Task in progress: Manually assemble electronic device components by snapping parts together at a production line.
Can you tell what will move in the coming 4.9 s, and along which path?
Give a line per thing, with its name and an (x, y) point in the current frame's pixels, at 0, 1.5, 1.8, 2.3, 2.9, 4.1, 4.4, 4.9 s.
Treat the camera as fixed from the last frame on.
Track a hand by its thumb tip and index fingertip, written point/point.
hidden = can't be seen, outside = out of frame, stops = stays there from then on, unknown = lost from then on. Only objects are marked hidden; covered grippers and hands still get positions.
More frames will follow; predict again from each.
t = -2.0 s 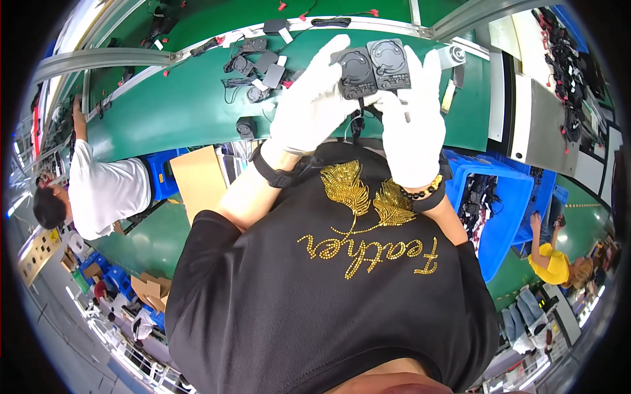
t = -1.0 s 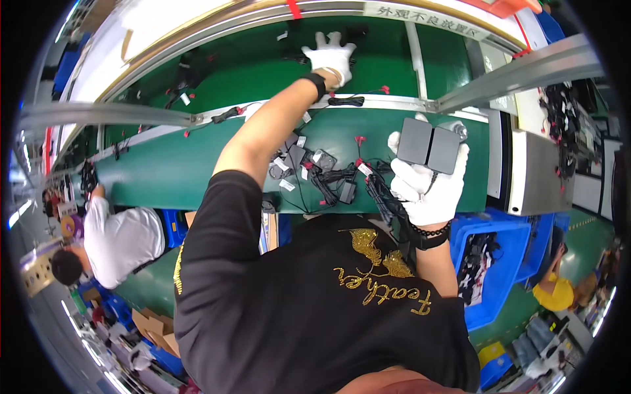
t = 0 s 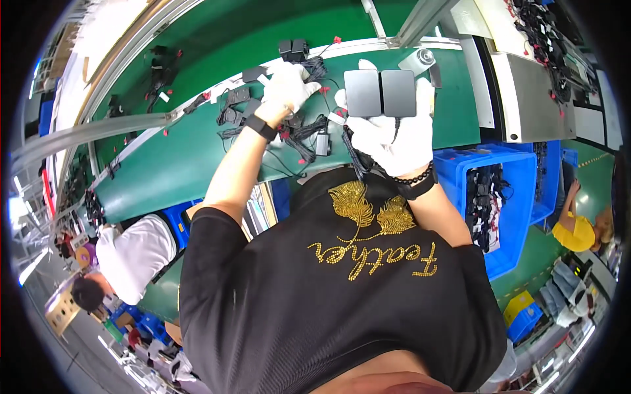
black power adapter with cable: (363, 94) (465, 181) (496, 212) (517, 233) hidden hidden hidden hidden
black power adapter with cable: (398, 94) (475, 174) (505, 207) (525, 227) hidden hidden hidden hidden
black power adapter with cable: hidden hidden hidden hidden hidden (232, 95) (227, 95) (317, 99)
black power adapter with cable: hidden hidden hidden hidden hidden (303, 45) (324, 42) (384, 87)
left hand: (318, 81)/(305, 70) (482, 163)/(484, 158) (509, 194)/(508, 190) (449, 177)/(446, 172) (406, 185)/(405, 177) (209, 95)/(229, 78) (202, 95)/(230, 77) (279, 84)/(322, 71)
right hand: (430, 83)/(365, 69) (476, 177)/(463, 179) (509, 217)/(499, 198) (510, 240)/(533, 217) (477, 223)/(478, 207) (291, 60)/(311, 31) (328, 53)/(316, 35) (376, 87)/(367, 74)

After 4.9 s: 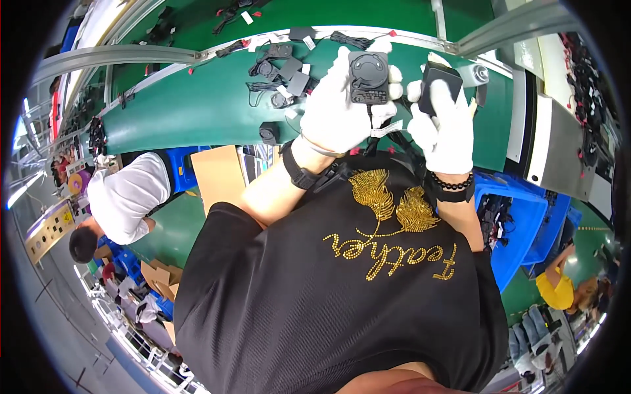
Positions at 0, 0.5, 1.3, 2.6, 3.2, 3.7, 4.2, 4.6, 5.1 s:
black power adapter with cable: (369, 78) (403, 105) (421, 115) (555, 189) (539, 294) (506, 275) hidden hidden hidden
black power adapter with cable: (440, 89) (446, 107) (438, 117) (564, 211) (540, 305) (514, 272) hidden hidden hidden
left hand: (333, 51)/(382, 52) (412, 119)/(415, 87) (417, 105)/(418, 76) (465, 152)/(460, 200) (506, 233)/(493, 238) (498, 240)/(499, 229) (479, 244)/(488, 245) (475, 238)/(479, 240) (486, 244)/(487, 241)
right hand: (433, 86)/(425, 70) (430, 130)/(467, 99) (412, 132)/(470, 91) (541, 189)/(555, 192) (541, 302)/(544, 290) (503, 276)/(521, 273) (462, 257)/(463, 246) (467, 259)/(470, 248) (470, 263)/(475, 251)

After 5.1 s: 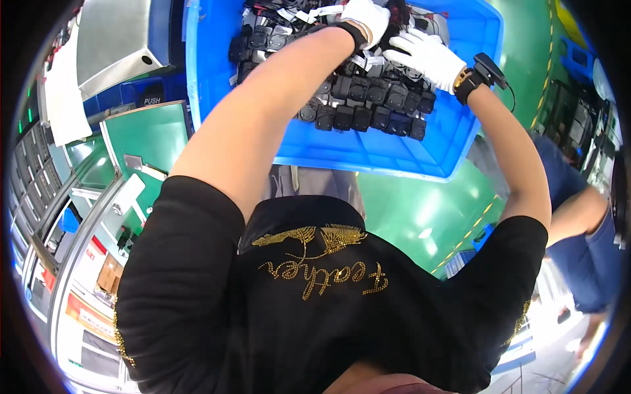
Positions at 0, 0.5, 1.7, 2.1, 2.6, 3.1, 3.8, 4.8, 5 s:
black power adapter with cable: hidden hidden (123, 251) (132, 231) (139, 250) (147, 320) (163, 328) (174, 329) (171, 325)
black power adapter with cable: hidden hidden (128, 225) (128, 225) (135, 198) (127, 286) (152, 299) (162, 309) (160, 293)
left hand: (380, 20)/(377, 17) (384, 54)/(366, 41) (144, 219)/(138, 216) (138, 221)/(132, 214) (144, 236)/(139, 236) (142, 298)/(139, 301) (165, 307)/(157, 296) (172, 290)/(166, 303) (170, 287)/(165, 300)
right hand: (415, 57)/(389, 48) (409, 66)/(391, 62) (218, 155)/(201, 148) (138, 223)/(119, 214) (140, 198)/(131, 193) (133, 287)/(113, 270) (149, 298)/(142, 283) (157, 307)/(150, 294) (147, 286)/(149, 283)

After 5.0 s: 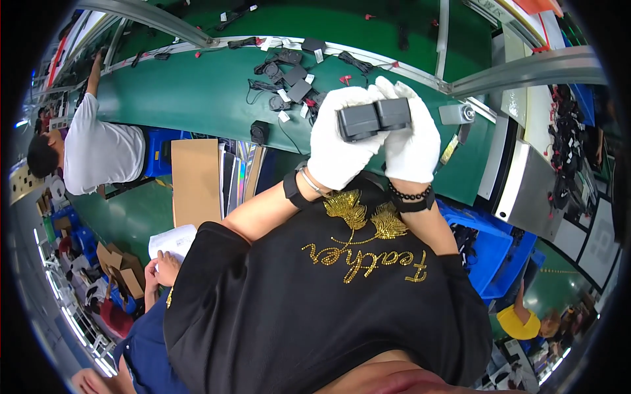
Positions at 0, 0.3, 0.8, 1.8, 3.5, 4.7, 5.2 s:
black power adapter with cable: (359, 121) (336, 128) (314, 142) hidden (234, 127) (250, 135) (241, 148)
black power adapter with cable: (393, 114) (373, 108) (338, 122) hidden (266, 147) (291, 139) (281, 140)
black power adapter with cable: hidden hidden hidden hidden (233, 23) outside (298, 30)
left hand: (385, 134)/(363, 97) (363, 127)/(360, 102) (345, 132)/(327, 110) unknown
right hand: (415, 101)/(397, 85) (364, 104)/(375, 74) (342, 101)/(328, 90) (396, 27)/(411, 14) (240, 18)/(237, 10) outside (300, 42)/(300, 21)

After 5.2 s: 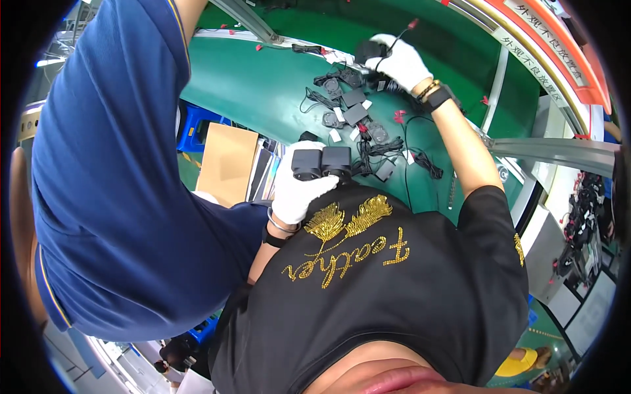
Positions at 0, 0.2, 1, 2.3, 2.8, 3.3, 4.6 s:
black power adapter with cable: (307, 163) (310, 160) (376, 161) (434, 186) (421, 173) (406, 177) (466, 199)
black power adapter with cable: (336, 160) (340, 157) (411, 155) (463, 201) (461, 190) (448, 200) (477, 207)
black power adapter with cable: (370, 52) (365, 99) hidden hidden hidden hidden hidden
left hand: (336, 184)/(317, 148) (338, 182)/(321, 144) (397, 172)/(388, 136) (440, 178)/(453, 163) (414, 142)/(447, 147) (403, 134)/(419, 154) (451, 222)/(466, 198)
right hand: (370, 65)/(373, 43) (366, 111)/(368, 91) (381, 173)/(408, 123) (460, 217)/(479, 175) (450, 198)/(480, 168) (446, 198)/(457, 179) (498, 216)/(487, 180)

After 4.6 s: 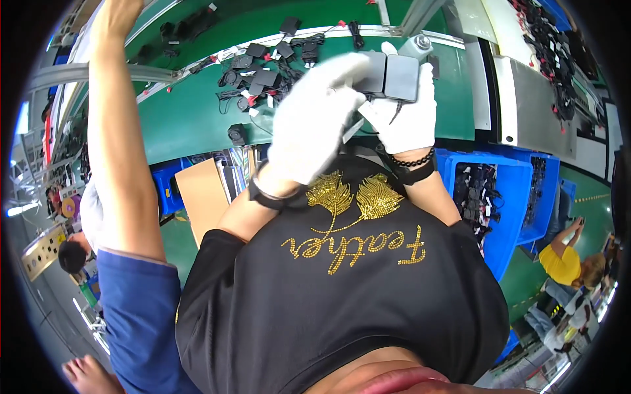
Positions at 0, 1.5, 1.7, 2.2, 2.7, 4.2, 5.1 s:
black power adapter with cable: (370, 73) (425, 113) (439, 124) (523, 166) (540, 171) (533, 139) hidden
black power adapter with cable: (401, 78) (454, 130) (465, 143) (527, 182) (547, 188) (542, 170) hidden
left hand: (357, 99)/(358, 68) (390, 67)/(414, 73) (408, 90)/(424, 90) (406, 168)/(413, 157) (425, 101)/(435, 93) (341, 59)/(341, 53) (360, 79)/(365, 69)
right hand: (431, 71)/(389, 47) (475, 135)/(458, 102) (485, 150)/(469, 114) (544, 206)/(536, 154) (558, 201)/(561, 178) (562, 193)/(547, 130) unknown

